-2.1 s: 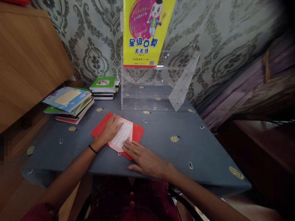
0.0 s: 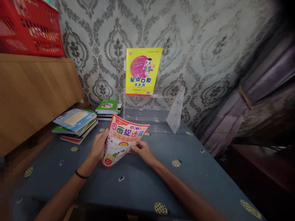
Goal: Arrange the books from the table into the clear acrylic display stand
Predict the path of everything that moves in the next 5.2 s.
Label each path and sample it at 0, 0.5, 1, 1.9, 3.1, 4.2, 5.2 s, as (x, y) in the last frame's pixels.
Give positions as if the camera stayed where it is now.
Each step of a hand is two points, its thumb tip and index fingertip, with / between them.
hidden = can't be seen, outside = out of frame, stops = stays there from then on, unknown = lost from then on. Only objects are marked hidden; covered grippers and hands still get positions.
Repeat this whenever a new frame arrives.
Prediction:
red picture puzzle book: (124, 139) (128, 135) (127, 133) (129, 134) (131, 134) (131, 130) (130, 127)
left hand: (110, 129)/(115, 133) (111, 125)/(119, 126) (113, 129)/(119, 130) (123, 136)/(119, 128) (117, 132)/(120, 132) (117, 126)/(117, 129) (115, 110)/(116, 115)
right hand: (131, 147)/(128, 147) (136, 142)/(134, 141) (135, 143)/(134, 140) (139, 141)/(136, 138) (148, 135)/(140, 136) (147, 131)/(142, 128) (147, 109)/(141, 109)

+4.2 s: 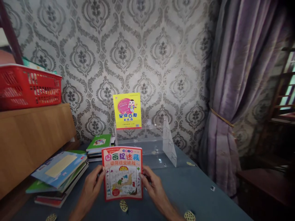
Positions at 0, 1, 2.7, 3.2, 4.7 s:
red picture puzzle book: (123, 174) (121, 171) (128, 122) (130, 89) (129, 111)
left hand: (106, 171)/(107, 174) (103, 152)/(105, 156) (112, 126)/(113, 128) (114, 97)/(115, 97) unknown
right hand: (139, 173)/(135, 169) (135, 147)/(131, 145) (137, 129)/(136, 129) (139, 101)/(139, 100) (137, 115)/(137, 115)

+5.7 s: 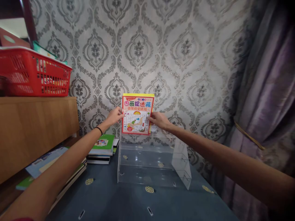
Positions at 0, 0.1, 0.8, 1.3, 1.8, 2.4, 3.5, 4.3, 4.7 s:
left hand: (124, 116)/(122, 114) (124, 116)/(122, 113) (124, 117)/(122, 116) (124, 117)/(122, 118) (124, 118)/(123, 118) (125, 119)/(124, 118) (126, 119)/(126, 116) stops

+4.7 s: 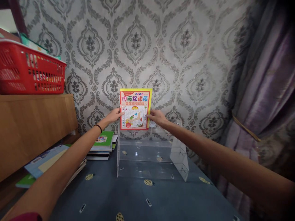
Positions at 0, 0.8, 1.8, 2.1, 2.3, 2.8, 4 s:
left hand: (126, 114)/(126, 113) (125, 115)/(125, 114) (109, 131)/(107, 131) (107, 148)/(107, 142) (107, 148)/(107, 142) (106, 144)/(106, 144) (98, 145)/(96, 142)
right hand: (147, 115)/(148, 117) (147, 117)/(149, 119) (144, 135)/(140, 133) (121, 191)/(114, 191) (113, 204)/(108, 203) (117, 205)/(113, 198) (114, 202)/(110, 204)

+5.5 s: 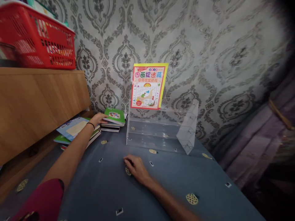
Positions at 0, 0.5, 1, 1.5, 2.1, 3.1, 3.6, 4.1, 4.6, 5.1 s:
green Journey to the West book: (114, 115) (110, 122) (96, 148) (115, 174) (124, 183) (125, 182) (121, 181) (121, 190) (115, 195) (119, 193)
left hand: (111, 116)/(108, 116) (102, 124)/(99, 122) (86, 150)/(83, 145) (71, 199)/(89, 185) (92, 194)/(101, 191) (113, 161)/(117, 154) outside/(145, 195) (112, 194)/(118, 182) (101, 180)/(102, 164) (100, 178)/(105, 168)
right hand: (125, 160)/(121, 161) (125, 160)/(122, 160) (123, 158)/(120, 157) (140, 151)/(128, 156) (152, 175)/(151, 166) (137, 168)/(133, 159) (138, 168)/(134, 159) (142, 197)/(139, 183) (110, 197)/(99, 190) (113, 161)/(109, 154)

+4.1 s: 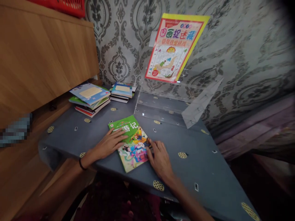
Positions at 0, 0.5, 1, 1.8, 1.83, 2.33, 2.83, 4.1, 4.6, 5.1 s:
green Journey to the West book: (131, 142) (127, 143) (128, 144) (127, 145) (127, 144) (128, 144) (128, 144) (131, 132) (145, 124) (140, 140)
left hand: (123, 143)/(127, 137) (114, 134)/(114, 124) (112, 134)/(116, 128) (113, 133)/(117, 127) (113, 133)/(117, 127) (122, 124)/(122, 117) (124, 140)/(124, 128) (127, 116)/(126, 114) (140, 138)/(158, 132) (146, 166)/(153, 150)
right hand: (147, 148)/(145, 140) (122, 144)/(114, 140) (123, 124)/(119, 118) (138, 132)/(137, 125) (138, 133)/(136, 125) (136, 145)/(135, 133) (136, 144)/(136, 134) (142, 139)/(144, 126) (174, 117)/(152, 114) (155, 130)/(153, 129)

